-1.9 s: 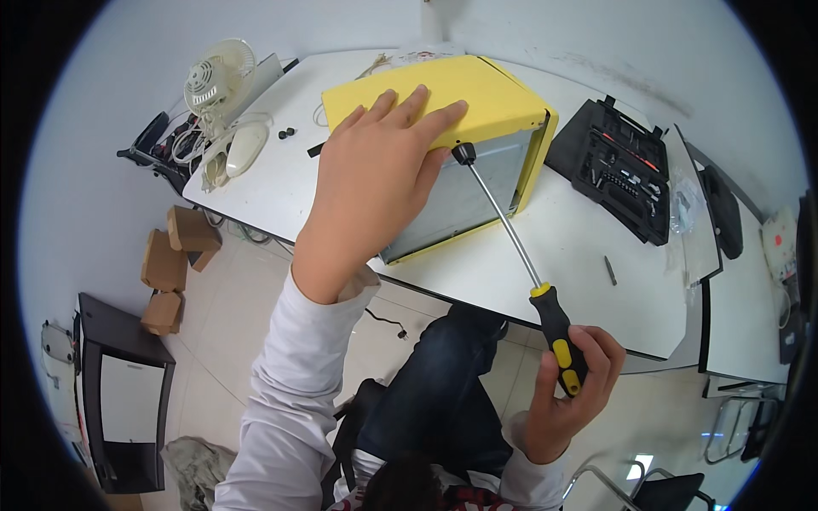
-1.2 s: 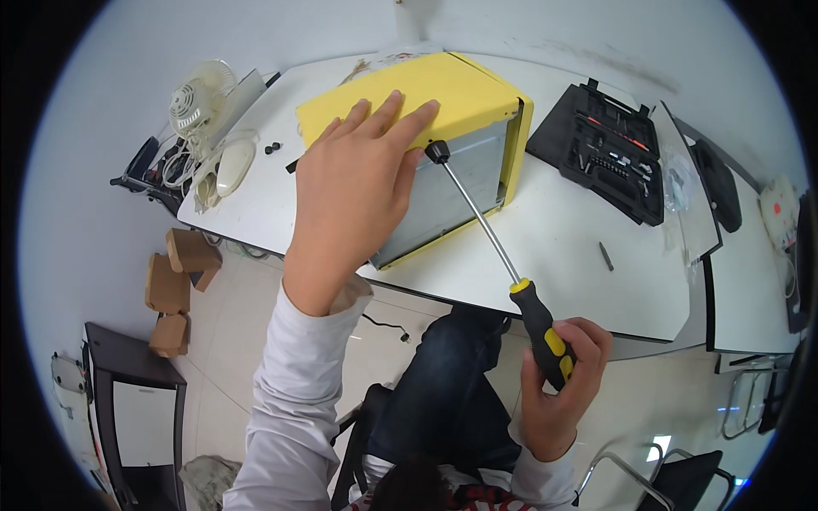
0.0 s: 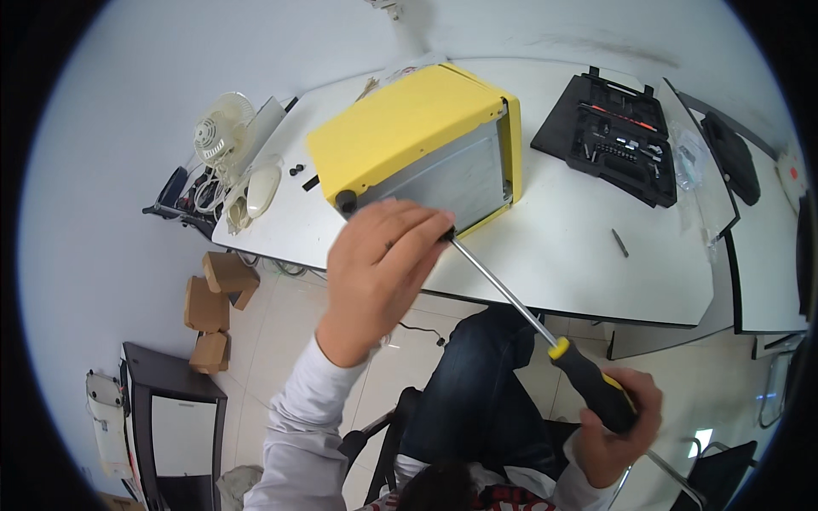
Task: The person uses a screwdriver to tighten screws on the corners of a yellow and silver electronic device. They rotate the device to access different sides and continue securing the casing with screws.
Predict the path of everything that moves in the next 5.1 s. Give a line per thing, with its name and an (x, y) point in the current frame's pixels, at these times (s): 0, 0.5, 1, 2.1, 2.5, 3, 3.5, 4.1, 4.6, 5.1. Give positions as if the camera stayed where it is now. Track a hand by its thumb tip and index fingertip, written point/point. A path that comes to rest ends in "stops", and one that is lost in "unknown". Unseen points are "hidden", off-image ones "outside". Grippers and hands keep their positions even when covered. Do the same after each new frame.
black and yellow screwdriver: (560, 349) (588, 411) (586, 421) (667, 464) (548, 424) (531, 421) (523, 416) (521, 408) (523, 410) (528, 406)
black rubber foot: (447, 234) (501, 394) (499, 429) (507, 422) (522, 421) (514, 416) (508, 407) stops
left hand: (435, 244)/(444, 217) (504, 407)/(509, 381) (495, 435)/(504, 420) (491, 421)/(509, 413) (508, 422)/(524, 410) (500, 419)/(508, 382) (500, 416)/(511, 381) (492, 408)/(509, 380) (495, 401)/(504, 378) (382, 274)/(333, 247)
right hand: (577, 407)/(622, 369) (629, 414)/(665, 389) (632, 405)/(655, 384) (679, 443)/(687, 428) (528, 428)/(527, 409) (508, 427)/(516, 408) (508, 419)/(510, 397) stops

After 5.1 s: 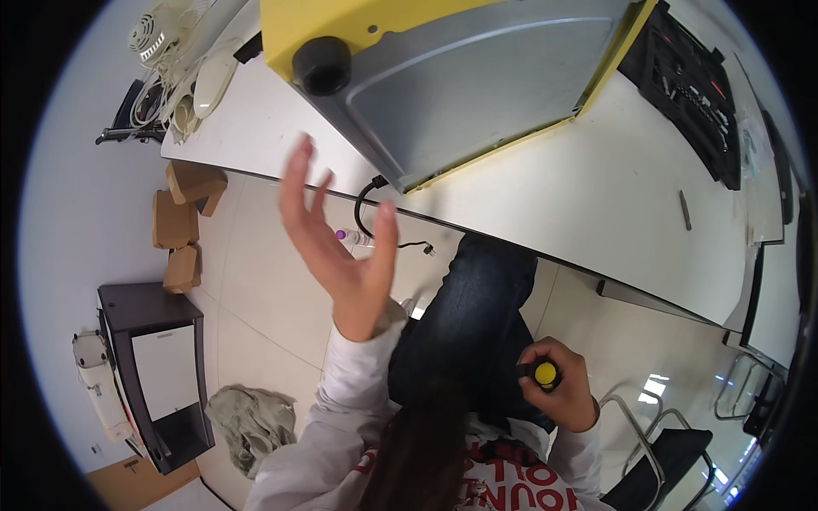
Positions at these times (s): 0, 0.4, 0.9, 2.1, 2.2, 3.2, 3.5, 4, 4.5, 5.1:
black and yellow screwdriver: (546, 374) (533, 372) (529, 372) (513, 358) (513, 357) (507, 357) (510, 357) (519, 364) (533, 368) (534, 363)
black rubber foot: (523, 370) (514, 367) (506, 371) (496, 356) (497, 355) (492, 354) (494, 354) (501, 362) (512, 364) (512, 358)
yellow and silver toaster oven: (447, 70) (447, 70) (463, 33) (476, 37) (482, 37) (478, 48) (480, 50) (475, 47) (482, 63) (429, 2)
right hand: (519, 382)/(527, 363) (512, 378)/(521, 358) (507, 380)/(514, 360) (497, 369)/(504, 349) (497, 369)/(504, 349) (494, 367)/(500, 348) (496, 366)/(501, 347) (502, 371)/(509, 353) (509, 373)/(516, 356) (510, 366)/(516, 349)

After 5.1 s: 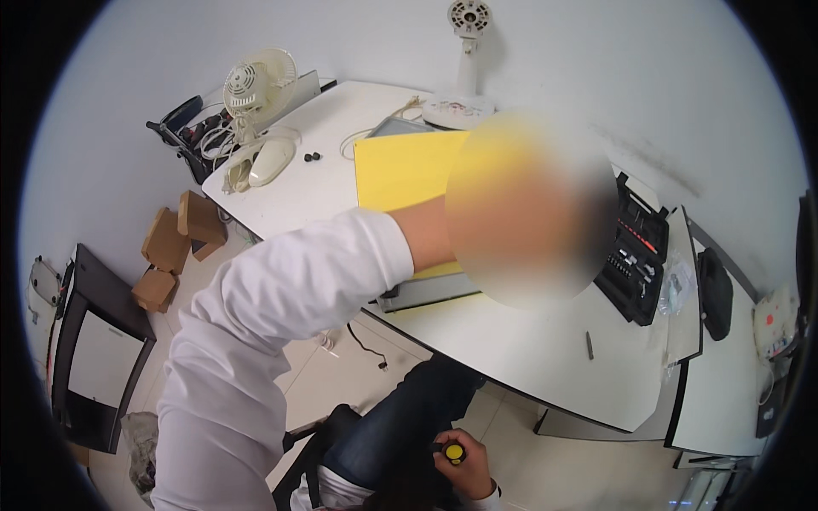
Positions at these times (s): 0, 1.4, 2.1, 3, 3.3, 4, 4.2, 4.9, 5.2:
black and yellow screwdriver: (454, 454) (447, 453) (449, 452) (451, 449) (452, 448) (453, 449) (454, 448) (452, 464) (450, 474)
black rubber foot: (436, 447) (432, 447) (434, 445) (438, 443) (439, 442) (439, 443) (439, 442) (435, 458) (433, 467)
yellow and silver toaster oven: (435, 192) (441, 225) (447, 223) (455, 228) (456, 228) (453, 228) stops
left hand: (552, 246)/(552, 235) (535, 209)/(550, 197) (515, 207)/(538, 175) (519, 211)/(552, 183) (520, 210)/(554, 184) (524, 214)/(552, 187) (524, 218)/(553, 191) outside outside

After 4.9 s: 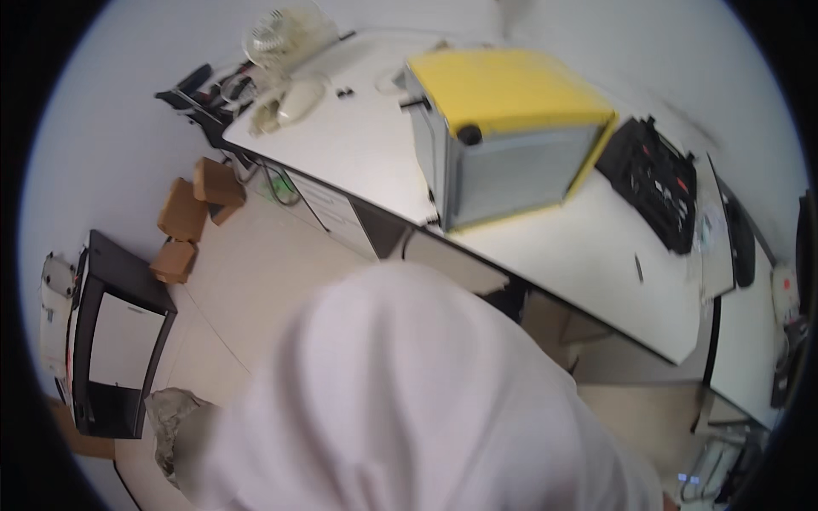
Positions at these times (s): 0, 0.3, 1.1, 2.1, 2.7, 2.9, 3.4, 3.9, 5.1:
black and yellow screwdriver: (520, 396) (525, 403) hidden (524, 404) (525, 403) (526, 403) (542, 397) (522, 379) (540, 342)
black rubber foot: (503, 389) (507, 397) hidden (509, 395) (508, 395) (509, 395) (525, 388) (505, 370) (516, 328)
left hand: (597, 480)/(609, 457) (569, 491)/(578, 467) (606, 500)/(593, 473) (599, 445)/outside (501, 293)/(519, 358) (497, 289)/(512, 354) (568, 291)/(571, 307) (609, 89)/(611, 79) (596, 90)/(592, 104)
right hand: (503, 405)/(512, 390) (591, 458)/(593, 453) (519, 412)/(526, 396) (502, 403)/(512, 389) (505, 402)/(515, 390) (505, 402)/(514, 391) (519, 395)/(528, 384) (500, 379)/(511, 364) (513, 341)/(515, 319)

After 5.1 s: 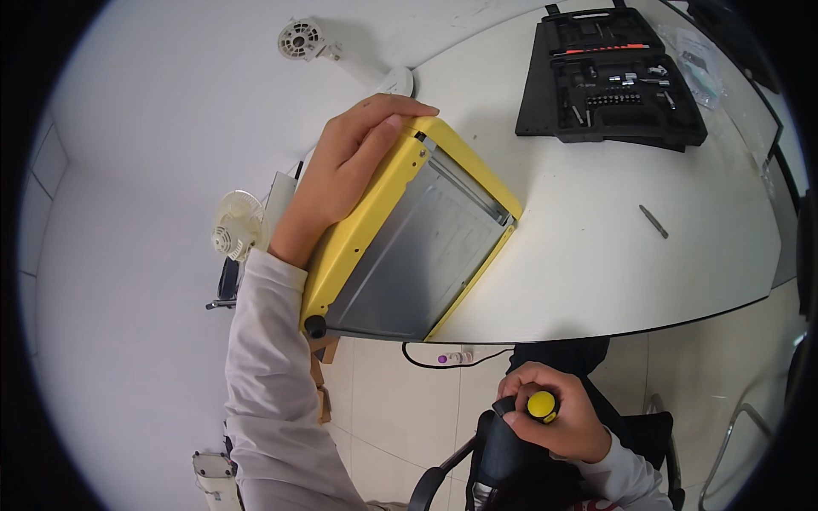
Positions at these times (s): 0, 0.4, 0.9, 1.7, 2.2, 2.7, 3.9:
black and yellow screwdriver: (542, 406) (537, 403) (542, 401) (479, 290) (488, 283) (450, 314) (448, 319)
black rubber foot: (505, 408) (503, 404) (504, 401) (455, 188) (438, 200) (405, 250) (415, 222)
yellow and silver toaster oven: (409, 230) (410, 230) (409, 230) (394, 232) (388, 238) (403, 236) (446, 182)
left hand: (396, 119)/(427, 117) (398, 125)/(432, 124) (405, 121)/(421, 129) (416, 137)/(424, 126) (414, 136)/(424, 124) (425, 133)/(423, 120) (457, 111)/(443, 110)
right hand: (502, 424)/(505, 397) (500, 420)/(502, 395) (504, 417)/(505, 392) (479, 193)/(454, 180) (458, 207)/(434, 196) (408, 260)/(403, 238) (409, 238)/(423, 205)

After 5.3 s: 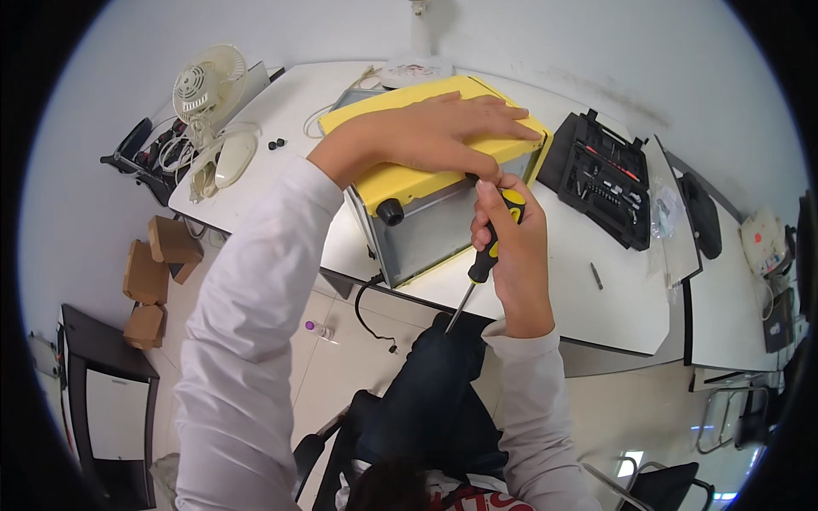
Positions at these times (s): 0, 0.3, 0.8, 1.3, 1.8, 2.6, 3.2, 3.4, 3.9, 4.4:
black and yellow screwdriver: (481, 268) (513, 324) (639, 401) (579, 315) (573, 309) (575, 290) (581, 281) stops
black rubber foot: (487, 180) (484, 179) (477, 176) (471, 173) (471, 173) (472, 172) (467, 170) stops
left hand: (493, 174)/(530, 138) (485, 188)/(502, 181) (491, 190)/(481, 179) (470, 178)/(481, 170) (474, 177)/(481, 169) (474, 178)/(484, 168) (476, 169)/(482, 168) (477, 168)/(481, 166) (436, 173)/(478, 167) (442, 178)/(477, 170)
right hand: (481, 182)/(476, 186) (530, 296)/(527, 257) (674, 478)/(699, 441) (618, 434)/(660, 377) (611, 429)/(647, 376) (600, 366)/(650, 333) (637, 380)/(663, 315) (629, 384)/(677, 322) (630, 358)/(665, 310) (624, 362)/(665, 312)

